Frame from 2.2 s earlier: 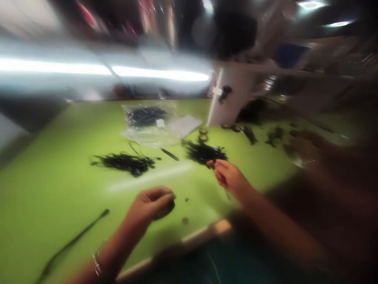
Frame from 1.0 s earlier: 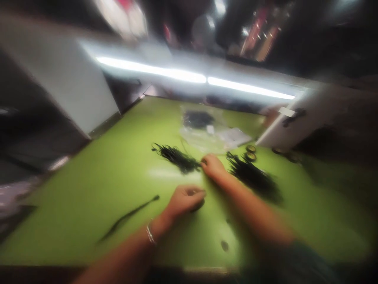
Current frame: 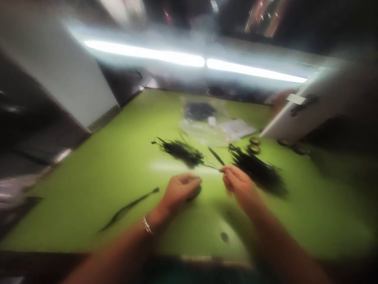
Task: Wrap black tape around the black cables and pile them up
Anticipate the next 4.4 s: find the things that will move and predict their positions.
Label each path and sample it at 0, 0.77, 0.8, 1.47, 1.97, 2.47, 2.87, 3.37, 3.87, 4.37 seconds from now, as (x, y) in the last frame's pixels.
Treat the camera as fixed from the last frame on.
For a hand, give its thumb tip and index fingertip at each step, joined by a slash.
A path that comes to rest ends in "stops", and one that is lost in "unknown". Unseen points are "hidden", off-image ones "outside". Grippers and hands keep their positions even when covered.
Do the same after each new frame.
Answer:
black tape roll: (194, 192) (201, 194) (201, 194) (204, 205) (203, 205) (197, 201) stops
black cable: (210, 166) (208, 185) (210, 182) (223, 174) (217, 174) (206, 173) (198, 184) stops
left hand: (204, 180)/(201, 184) (205, 193)/(210, 184) (205, 193)/(209, 181) (210, 194)/(202, 170) (211, 188)/(210, 194) (207, 184)/(204, 188) (203, 184)/(202, 184) (206, 186)/(203, 186) stops
right hand: (225, 170)/(221, 172) (207, 186)/(210, 193) (206, 185)/(210, 192) (213, 181)/(217, 188) (212, 182)/(215, 188) unknown

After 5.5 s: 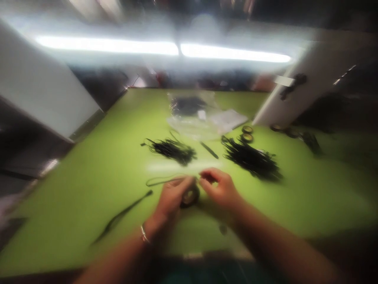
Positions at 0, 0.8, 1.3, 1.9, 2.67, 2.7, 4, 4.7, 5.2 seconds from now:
black tape roll: (189, 196) (189, 197) (191, 195) (190, 200) (191, 202) (190, 202) (189, 188) (184, 187) (189, 198)
black cable: (192, 177) (190, 180) (191, 181) (193, 181) (194, 181) (194, 181) (196, 183) stops
left hand: (195, 177)/(195, 181) (195, 179)/(192, 188) (197, 180)/(196, 187) (197, 181)/(193, 190) (200, 184)/(199, 189) (200, 185)/(199, 189) (202, 190)/(200, 178) (194, 181)/(195, 171) (201, 188)/(201, 175)
right hand: (201, 179)/(200, 177) (200, 187)/(195, 185) (201, 182)/(201, 188) (202, 186)/(196, 186) (204, 181)/(203, 187) (204, 182)/(203, 188) (204, 183)/(202, 188) (202, 184)/(197, 184) (205, 182)/(205, 188)

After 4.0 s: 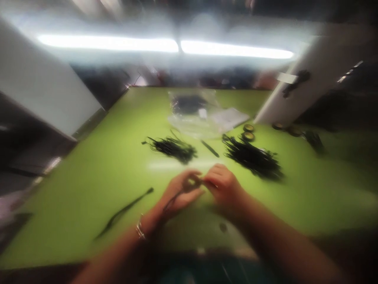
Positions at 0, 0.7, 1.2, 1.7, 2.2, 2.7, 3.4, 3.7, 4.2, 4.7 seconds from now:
black tape roll: (189, 185) (185, 185) (190, 196) (190, 196) (186, 191) (188, 196) (188, 192) (189, 187) (188, 199) (187, 185)
left hand: (203, 188)/(200, 176) (194, 179)/(195, 169) (201, 186)/(202, 173) (198, 180)/(193, 193) (198, 182)/(197, 187) (200, 183)/(200, 189) (196, 187)/(200, 188) (201, 187)/(198, 186) (198, 179)/(197, 194) (196, 185)/(199, 187)
right hand: (204, 181)/(202, 186) (202, 182)/(198, 182) (205, 180)/(205, 186) (207, 178)/(203, 181) (202, 182)/(201, 183) (206, 179)/(210, 187) (202, 183)/(206, 190) (203, 182)/(206, 188) (207, 180)/(203, 183) (202, 183)/(203, 190)

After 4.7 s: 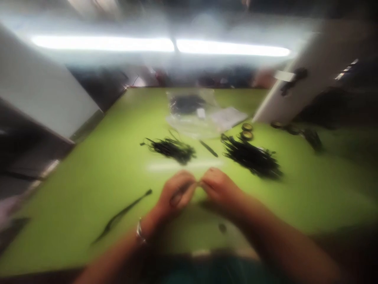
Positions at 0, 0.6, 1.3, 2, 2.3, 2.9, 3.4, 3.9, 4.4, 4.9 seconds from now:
black tape roll: (184, 190) (187, 200) (182, 194) (179, 191) (185, 194) (184, 190) (185, 196) (179, 187) (184, 198) (186, 193)
left hand: (194, 189)/(197, 191) (197, 187)/(198, 192) (194, 189)/(193, 191) (194, 185)/(193, 191) (192, 190)/(197, 190) (194, 188)/(191, 163) (190, 177)/(192, 172) (191, 184)/(192, 181) (196, 186)/(195, 169) (192, 190)/(198, 174)
right hand: (199, 188)/(201, 194) (203, 183)/(204, 189) (198, 188)/(196, 187) (206, 181)/(201, 182) (199, 187)/(196, 185) (208, 177)/(203, 178) (202, 183)/(199, 183) (198, 187)/(197, 188) (205, 181)/(205, 187) (198, 188)/(196, 190)

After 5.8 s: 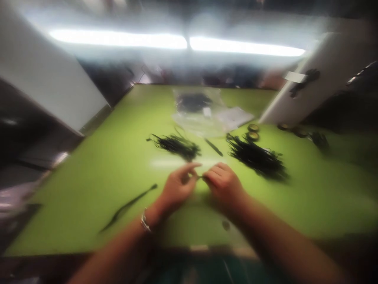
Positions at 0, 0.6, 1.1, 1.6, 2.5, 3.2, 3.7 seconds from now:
black tape roll: (186, 179) (191, 183) (189, 182) (189, 182) (191, 182) (194, 187) (187, 181)
left hand: (198, 177)/(201, 166) (202, 184)/(201, 159) (198, 181)/(201, 162) (200, 184)/(202, 161) (199, 184)/(199, 156) (198, 184)/(204, 163) (198, 180)/(198, 157)
right hand: (205, 179)/(204, 180) (210, 177)/(210, 183) (204, 180)/(202, 181) (208, 178)/(210, 182) (208, 179)/(211, 185) (205, 181)/(208, 191) (208, 179)/(207, 180)

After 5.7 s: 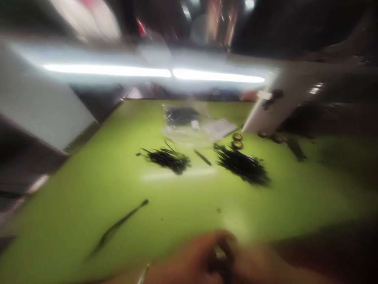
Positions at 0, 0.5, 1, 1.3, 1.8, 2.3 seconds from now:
black tape roll: (222, 254) (210, 245) (196, 236) (191, 209) (178, 206) (176, 200)
black cable: (227, 264) (234, 239) (240, 217) (240, 160) hidden hidden

